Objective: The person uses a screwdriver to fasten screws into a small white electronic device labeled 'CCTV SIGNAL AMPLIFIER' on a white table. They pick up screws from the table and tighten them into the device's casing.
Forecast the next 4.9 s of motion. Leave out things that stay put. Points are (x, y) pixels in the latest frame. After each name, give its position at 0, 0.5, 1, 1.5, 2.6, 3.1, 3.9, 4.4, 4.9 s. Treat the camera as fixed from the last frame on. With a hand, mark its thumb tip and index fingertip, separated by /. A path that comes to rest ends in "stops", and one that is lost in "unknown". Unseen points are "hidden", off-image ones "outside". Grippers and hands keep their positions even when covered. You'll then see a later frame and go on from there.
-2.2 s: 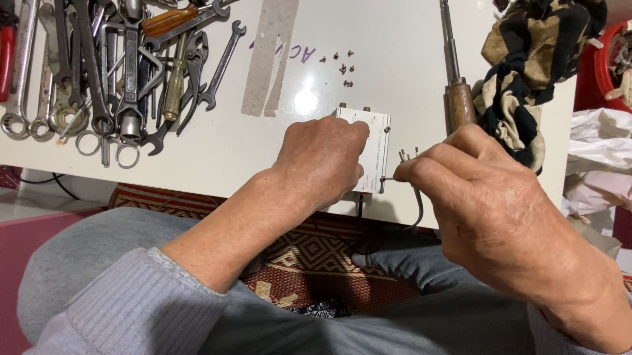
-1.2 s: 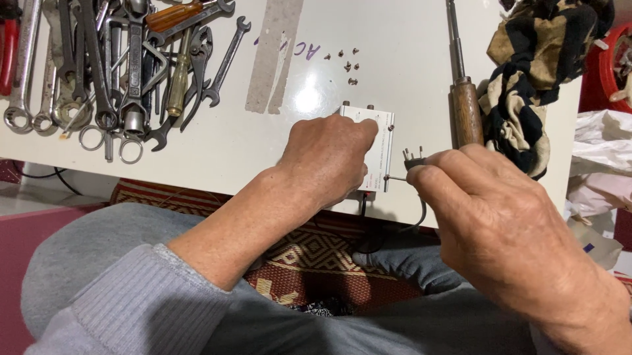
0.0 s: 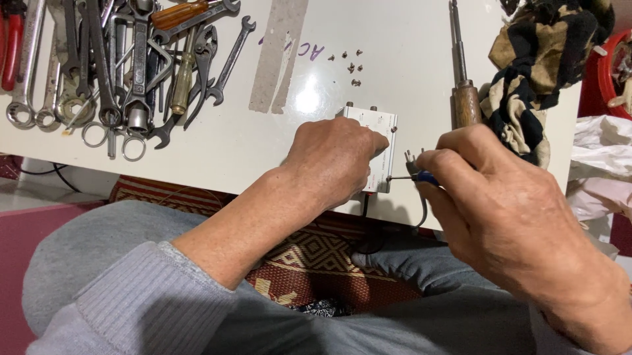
small blue-handled screwdriver: (425, 177) (427, 179) (430, 173) (431, 174) (434, 170) (468, 138) (454, 123) (451, 117) (426, 118)
right hand: (427, 182)/(426, 167) (425, 181)/(424, 163) (424, 176)/(437, 163) (429, 180)/(433, 157) (430, 178)/(436, 154) (472, 143)/(474, 126) (455, 126)/(462, 106) (428, 118)/(452, 92) (448, 117)/(418, 104)

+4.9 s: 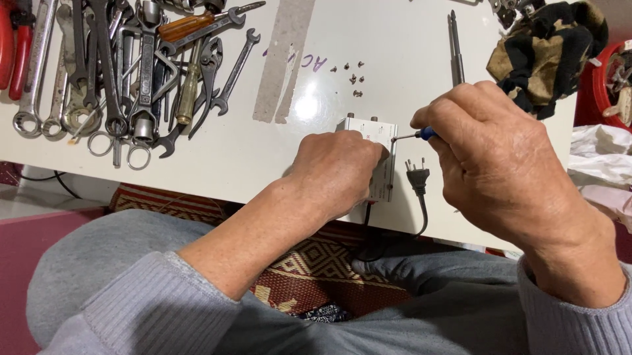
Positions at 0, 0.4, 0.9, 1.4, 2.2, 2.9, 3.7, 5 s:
small blue-handled screwdriver: (428, 133) (428, 133) (425, 139) (444, 129) (433, 139) (445, 126) (438, 132) (466, 135)
white CCTV signal amplifier box: (368, 160) (370, 159) (370, 160) (370, 160) (369, 159) (370, 159) (370, 160) (380, 152)
left hand: (344, 178)/(359, 176) (345, 178)/(362, 177) (349, 177)/(365, 176) (339, 176)/(364, 174) (347, 177)/(364, 174) (341, 177)/(367, 172) (346, 176)/(363, 174) (393, 190)/(373, 111)
right hand: (449, 132)/(420, 119) (442, 133)/(423, 119) (431, 132)/(423, 132) (434, 122)/(466, 118) (435, 139)/(434, 136) (449, 131)/(451, 114) (444, 134)/(441, 119) (451, 137)/(465, 119)

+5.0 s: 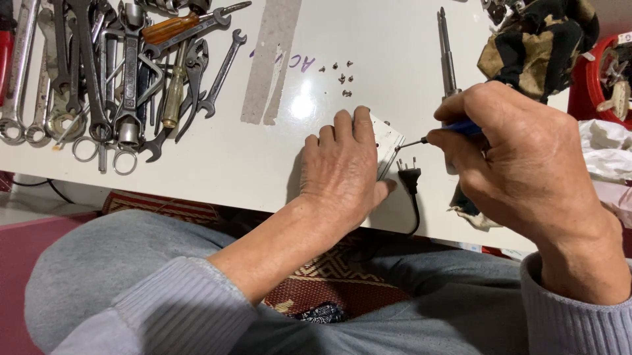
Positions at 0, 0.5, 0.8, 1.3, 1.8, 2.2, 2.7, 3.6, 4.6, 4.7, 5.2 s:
small blue-handled screwdriver: (448, 133) (452, 140) (454, 140) (433, 152) (430, 152) (438, 148) (426, 153) (438, 148) (428, 156) stops
left hand: (382, 189)/(358, 110) (380, 179)/(344, 115) (377, 177)/(346, 119) stops
right hand: (434, 136)/(447, 116) (438, 146)/(445, 127) (437, 148)/(454, 125) (472, 148)/(434, 147) (452, 152)/(431, 140) (444, 154)/(448, 137) (467, 150)/(430, 157) (439, 152)/(440, 132) (446, 152)/(431, 151) (438, 157)/(437, 150) (440, 161)/(427, 152)

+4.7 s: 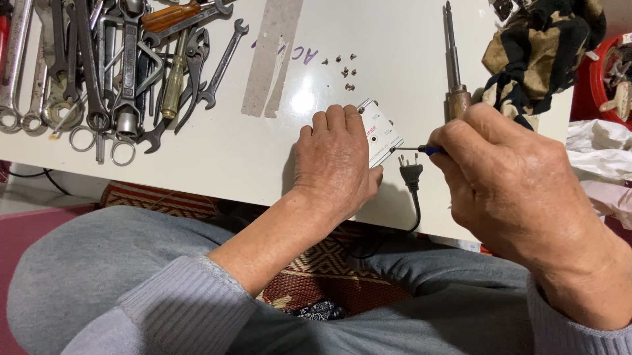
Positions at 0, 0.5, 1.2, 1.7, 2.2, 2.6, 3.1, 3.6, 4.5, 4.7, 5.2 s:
small blue-handled screwdriver: (433, 150) (430, 151) (426, 147) (436, 144) (430, 145) (437, 144) (427, 141) (435, 145) (437, 137) (439, 136) (445, 146)
left hand: (377, 169)/(346, 111) (378, 169)/(346, 111) (377, 170)/(345, 111) (378, 169)/(346, 111) (378, 169)/(346, 111) (376, 168)/(346, 112) (371, 169)/(346, 109) (375, 167)/(346, 110) (363, 165)/(346, 109) (356, 165)/(346, 111) (379, 171)/(346, 111)
right hand: (441, 151)/(440, 144) (443, 154)/(430, 145) (459, 147)/(432, 152) (447, 142)/(444, 137) (442, 144)/(444, 146) (439, 142)/(457, 138) (453, 134)/(432, 134) (428, 145)/(440, 127) (429, 139)/(438, 121) (423, 137)/(445, 123) (439, 150)/(461, 142)

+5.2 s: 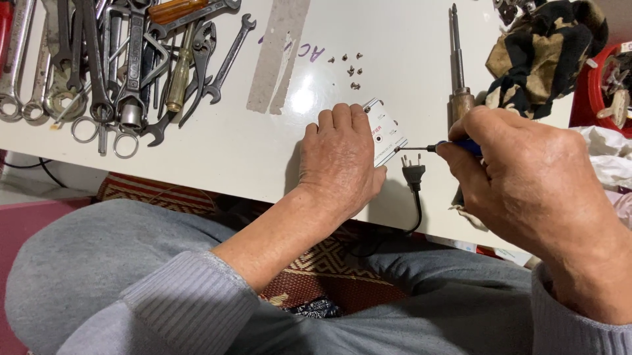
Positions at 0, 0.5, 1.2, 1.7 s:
small blue-handled screwdriver: (450, 147) (440, 156) (452, 148) (442, 152)
right hand: (444, 152)/(466, 143) (449, 162)/(446, 160) (450, 154)/(460, 145) (438, 155)/(442, 145)

